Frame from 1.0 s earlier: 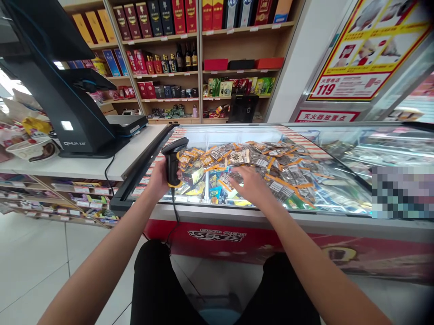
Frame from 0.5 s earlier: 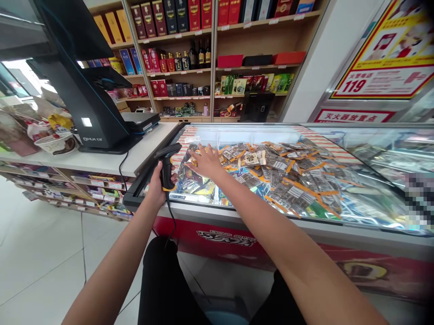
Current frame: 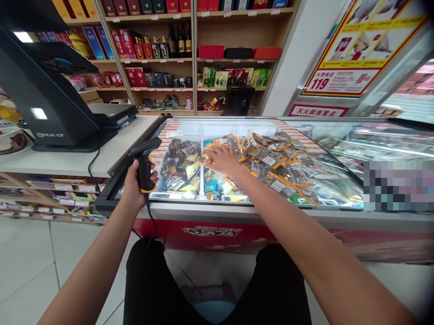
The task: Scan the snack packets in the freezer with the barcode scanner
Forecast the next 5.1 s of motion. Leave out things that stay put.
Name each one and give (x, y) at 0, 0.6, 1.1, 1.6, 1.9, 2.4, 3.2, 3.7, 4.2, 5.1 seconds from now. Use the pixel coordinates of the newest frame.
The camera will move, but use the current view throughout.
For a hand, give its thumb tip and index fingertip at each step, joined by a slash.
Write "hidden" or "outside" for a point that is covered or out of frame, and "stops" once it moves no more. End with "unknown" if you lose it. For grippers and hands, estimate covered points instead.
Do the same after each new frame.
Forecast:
black and yellow barcode scanner: (144, 162) (147, 163) (157, 169) (157, 169) (159, 172) (164, 175) (118, 169) (99, 173) (141, 163) (170, 172)
heap of orange-edged snack packets: (264, 165) (290, 165) (292, 174) stops
small orange snack packet: hidden hidden hidden (230, 148) (226, 148) (211, 155) (191, 162) (145, 162) stops
small orange snack packet: hidden hidden hidden hidden hidden hidden hidden hidden (215, 157) (207, 145)
left hand: (139, 157)/(150, 162) (142, 159)/(153, 161) (153, 164)/(164, 170) (155, 168)/(164, 169) (154, 169)/(166, 175) (159, 173)/(171, 181) (110, 167)/(127, 171) (89, 171)/(109, 173) (135, 156)/(149, 165) (165, 168)/(175, 182)
right hand: (204, 162)/(204, 150) (236, 152)/(233, 142) (265, 149)/(264, 136) (213, 162)/(223, 153) (222, 145)/(220, 143) (214, 145)/(213, 145) (185, 170)/(179, 170) (154, 176)/(147, 162) (208, 163)/(216, 151) (207, 149)/(211, 148)

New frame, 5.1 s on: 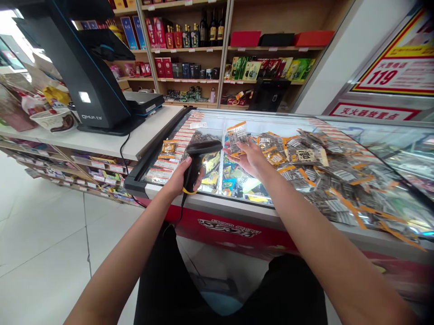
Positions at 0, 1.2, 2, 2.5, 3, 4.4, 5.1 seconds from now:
black and yellow barcode scanner: (196, 162) (198, 164) (147, 156) (163, 158) (216, 165) (178, 162) (141, 159)
small orange snack packet: (237, 138) (236, 139) (178, 156) (180, 151) stops
small orange snack packet: hidden hidden hidden hidden (272, 151) (240, 158) (185, 152)
left hand: (193, 157)/(199, 172) (194, 156)/(202, 174) (138, 147)/(155, 160) (157, 149)/(170, 162) (215, 155)/(221, 168) (171, 153)/(185, 166) (135, 152)/(148, 165)
right hand: (234, 142)/(238, 142) (241, 135)/(235, 140) (189, 163)/(184, 150) (252, 155)/(268, 142) (259, 154)/(271, 147) (238, 157)/(239, 156) (188, 154)/(188, 150)

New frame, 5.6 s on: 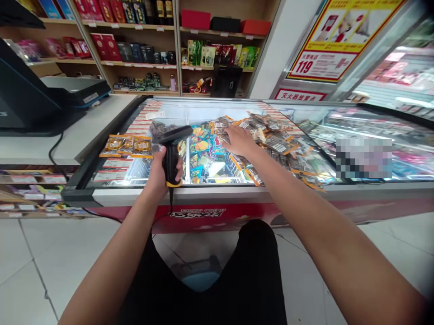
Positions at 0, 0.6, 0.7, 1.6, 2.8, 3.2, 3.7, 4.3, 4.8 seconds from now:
black and yellow barcode scanner: (172, 152) (175, 155) (175, 155) (176, 156) (156, 152) (111, 152) (116, 152) (166, 128) (164, 130)
orange-edged snack packet: (224, 134) (211, 119) (211, 114) (212, 130) hidden (193, 137) (154, 143) hidden hidden
orange-edged snack packet: hidden hidden hidden hidden hidden hidden hidden (232, 136) (238, 120)
left hand: (164, 142)/(177, 155) (172, 149)/(183, 159) (171, 150)/(184, 160) (172, 151)/(182, 163) (150, 144)/(165, 155) (96, 144)/(118, 161) (103, 143)/(120, 157) (159, 114)/(172, 126) (159, 118)/(170, 130)
right hand: (222, 141)/(224, 131) (214, 121)/(210, 121) (212, 117)/(208, 118) (208, 126)/(209, 131) unknown

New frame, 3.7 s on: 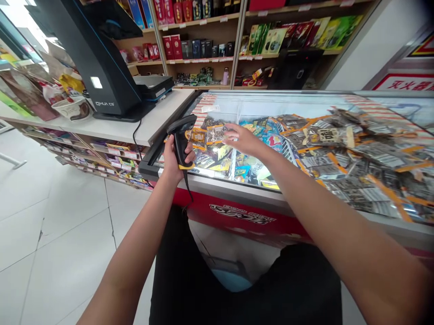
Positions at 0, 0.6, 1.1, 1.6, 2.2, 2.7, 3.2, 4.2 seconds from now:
black and yellow barcode scanner: (180, 139) (227, 120) (224, 122) (235, 126) (239, 131) (238, 132) (208, 113) (194, 111)
orange-edged snack packet: hidden (312, 132) (330, 111) (291, 97) (298, 101) (296, 101) (250, 122) (227, 119)
left hand: (172, 130)/(183, 144) (223, 106)/(234, 119) (221, 110)/(231, 123) (233, 119)/(238, 135) (241, 123)/(239, 142) (240, 123)/(237, 146) (200, 104)/(216, 114) (185, 107)/(200, 112)
right hand: (221, 141)/(223, 125) (292, 146)/(305, 127) (300, 123)/(314, 112) (301, 88)/(268, 100) (307, 92)/(275, 105) (301, 93)/(274, 104) (238, 132)/(249, 126) (262, 133)/(273, 119)

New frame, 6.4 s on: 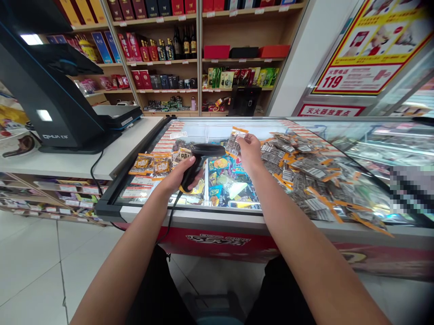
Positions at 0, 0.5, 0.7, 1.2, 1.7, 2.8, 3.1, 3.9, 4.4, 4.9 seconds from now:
black and yellow barcode scanner: (197, 162) (149, 146) (146, 146) (151, 147) (153, 146) (165, 149) (169, 151) (178, 155) (162, 149) (164, 150)
orange-edged snack packet: (235, 143) (208, 150) (194, 151) (194, 151) (194, 151) (194, 151) (194, 151) hidden hidden hidden
orange-edged snack packet: hidden hidden hidden hidden (236, 145) (223, 152) (220, 145) (228, 141) (211, 153) (191, 160)
left hand: (196, 156)/(198, 170) (137, 139)/(154, 149) (135, 140)/(152, 149) (140, 140)/(157, 149) (142, 140)/(159, 150) (157, 139)/(169, 154) (163, 141)/(174, 157) (174, 147)/(180, 163) (154, 138)/(168, 154) (156, 139)/(169, 155)
right hand: (236, 137)/(238, 139) (218, 152)/(221, 145) (215, 156)/(213, 152) (220, 152)/(222, 144) (227, 150)/(235, 146) (219, 156)/(226, 149) (216, 151)/(218, 146) (222, 143)/(226, 141) (217, 152)/(217, 150) (196, 159)/(191, 154)

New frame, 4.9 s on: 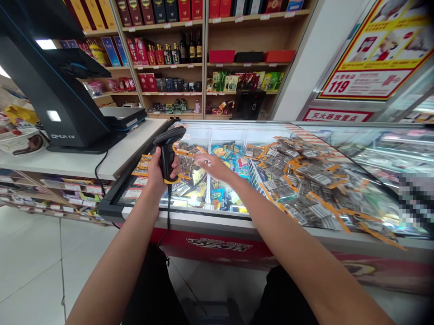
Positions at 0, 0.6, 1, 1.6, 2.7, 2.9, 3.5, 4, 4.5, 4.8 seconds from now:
black and yellow barcode scanner: (167, 152) (168, 152) (173, 154) (180, 157) (170, 153) (170, 153) (171, 153) (175, 157) (186, 165) (188, 165)
orange-edged snack packet: hidden (230, 155) (230, 148) (230, 143) (194, 160) (194, 158) hidden hidden hidden hidden
orange-edged snack packet: hidden hidden hidden hidden hidden hidden (253, 157) (237, 151) (240, 143) (238, 143)
left hand: (159, 141)/(172, 157) (162, 142)/(174, 157) (166, 144)/(177, 160) (176, 150)/(183, 168) (164, 142)/(176, 157) (164, 142)/(176, 156) (165, 143)/(176, 158) (170, 146)/(181, 159) (183, 156)/(189, 175) (184, 157)/(188, 179)
right hand: (199, 162)/(193, 157) (228, 156)/(232, 155) (230, 150)/(231, 148) (231, 148)/(234, 144) (195, 165)/(195, 163) (217, 155)/(218, 149) (249, 162)/(252, 155) (237, 145)/(240, 145) (249, 130)/(241, 138) (247, 130)/(241, 138)

